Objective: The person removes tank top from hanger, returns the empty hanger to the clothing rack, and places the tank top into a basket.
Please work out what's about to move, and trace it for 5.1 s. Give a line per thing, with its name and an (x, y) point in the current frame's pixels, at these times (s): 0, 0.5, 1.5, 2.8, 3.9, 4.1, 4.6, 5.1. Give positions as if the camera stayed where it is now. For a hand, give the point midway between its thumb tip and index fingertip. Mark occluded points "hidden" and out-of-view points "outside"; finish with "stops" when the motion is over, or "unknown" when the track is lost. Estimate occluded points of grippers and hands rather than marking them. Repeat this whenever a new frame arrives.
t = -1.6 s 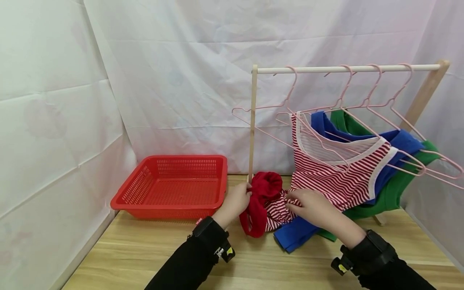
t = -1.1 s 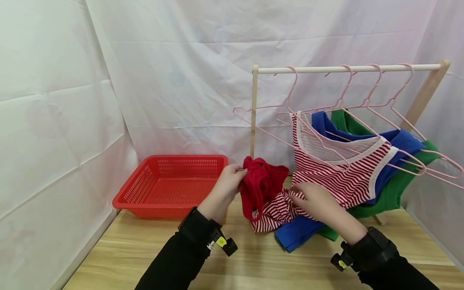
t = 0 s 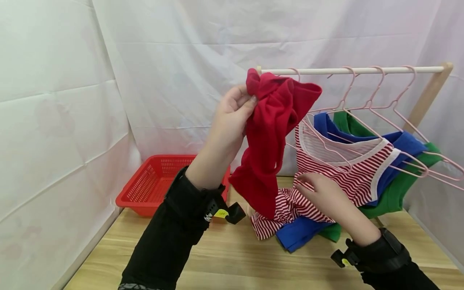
red tank top: (270, 133) (265, 166) (261, 193) (262, 192) (249, 170) (238, 164) (210, 161) (204, 179)
left hand: (261, 92) (259, 125) (255, 175) (256, 192) (230, 155) (216, 150) (189, 151) (182, 169)
right hand: (296, 184) (295, 187) (289, 195) (282, 203) (284, 191) (282, 190) (279, 191) (278, 193)

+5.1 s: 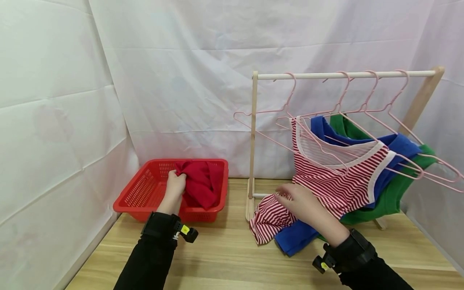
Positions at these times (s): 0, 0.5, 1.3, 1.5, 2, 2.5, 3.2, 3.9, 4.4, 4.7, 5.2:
red tank top: (202, 182) (208, 186) (215, 184) (215, 183) (223, 185) (197, 183) stops
red and white striped tank top: (331, 184) (331, 184) (331, 184) (331, 184) (331, 184) (331, 184) (331, 184) (331, 184) (331, 184) (320, 183) (319, 182)
left hand: (180, 172) (198, 178) (219, 196) (219, 197) (222, 184) (241, 173) (238, 166) (232, 174) stops
right hand: (276, 195) (271, 194) (270, 197) (270, 198) (268, 195) (270, 188) (313, 166) (369, 157) (377, 158) (379, 157) (378, 166)

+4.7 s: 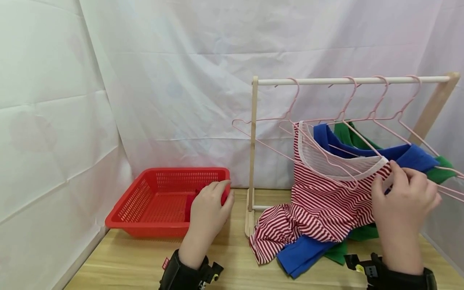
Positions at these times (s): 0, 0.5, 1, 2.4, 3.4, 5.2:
red and white striped tank top: (327, 196) (325, 195) (324, 194) (318, 193) (320, 204) (312, 214)
pink wire hanger: (341, 122) (339, 120) (339, 119) (345, 111) (349, 129) (326, 167)
right hand: (392, 168) (390, 178) (387, 180) (390, 180) (394, 193) (384, 223)

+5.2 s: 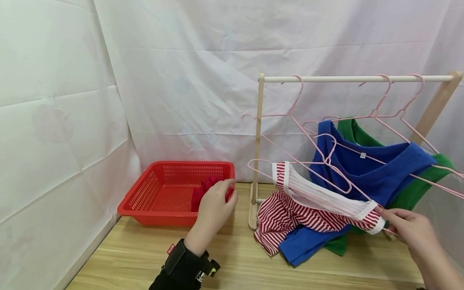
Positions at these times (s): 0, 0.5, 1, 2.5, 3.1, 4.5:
red and white striped tank top: (313, 208) (306, 209) (298, 214) (293, 215) (291, 214) (293, 208)
pink wire hanger: (326, 164) (310, 172) (295, 178) (285, 173) (296, 179) (312, 168)
left hand: (236, 187) (245, 179) (247, 190) (234, 201) (238, 198) (243, 181)
right hand: (381, 216) (367, 218) (353, 219) (349, 203) (331, 200) (322, 174)

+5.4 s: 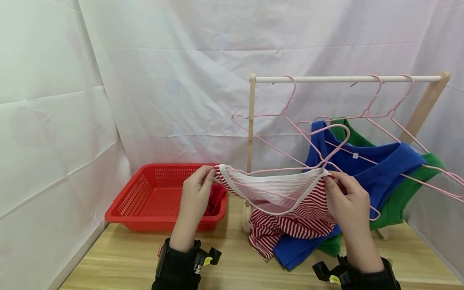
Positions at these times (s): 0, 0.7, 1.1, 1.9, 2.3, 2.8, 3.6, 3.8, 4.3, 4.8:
red and white striped tank top: (285, 205) (281, 203) (280, 202) (285, 212) stops
pink wire hanger: (321, 167) (321, 166) (324, 166) (314, 169) (310, 170) (302, 170) (266, 154) (262, 154) (244, 151) (241, 149)
left hand: (217, 172) (211, 174) (211, 176) (231, 186) (237, 190) (226, 185) (193, 178) (190, 177) (176, 177) (174, 177)
right hand: (329, 176) (328, 176) (330, 175) (323, 178) (319, 178) (312, 181) (315, 181) (315, 181) (321, 180) (325, 183)

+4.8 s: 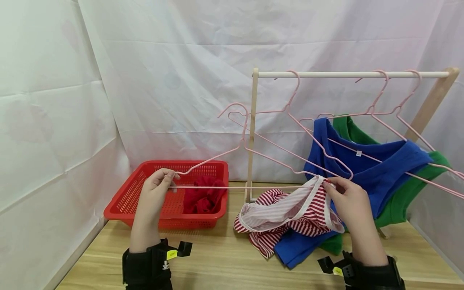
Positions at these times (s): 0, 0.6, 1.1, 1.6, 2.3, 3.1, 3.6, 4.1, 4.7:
red and white striped tank top: (289, 213) (288, 216) (288, 223) stops
pink wire hanger: (242, 147) (241, 146) (243, 149) (253, 158) (259, 155) (267, 152) (281, 146) (308, 136) (360, 123)
left hand: (174, 175) (174, 175) (175, 176) (179, 178) (181, 175) (180, 161) (187, 163) (190, 168) (210, 175)
right hand: (328, 181) (324, 190) (320, 186) (313, 188) (314, 190) (322, 190) (340, 190) (365, 188) (411, 183)

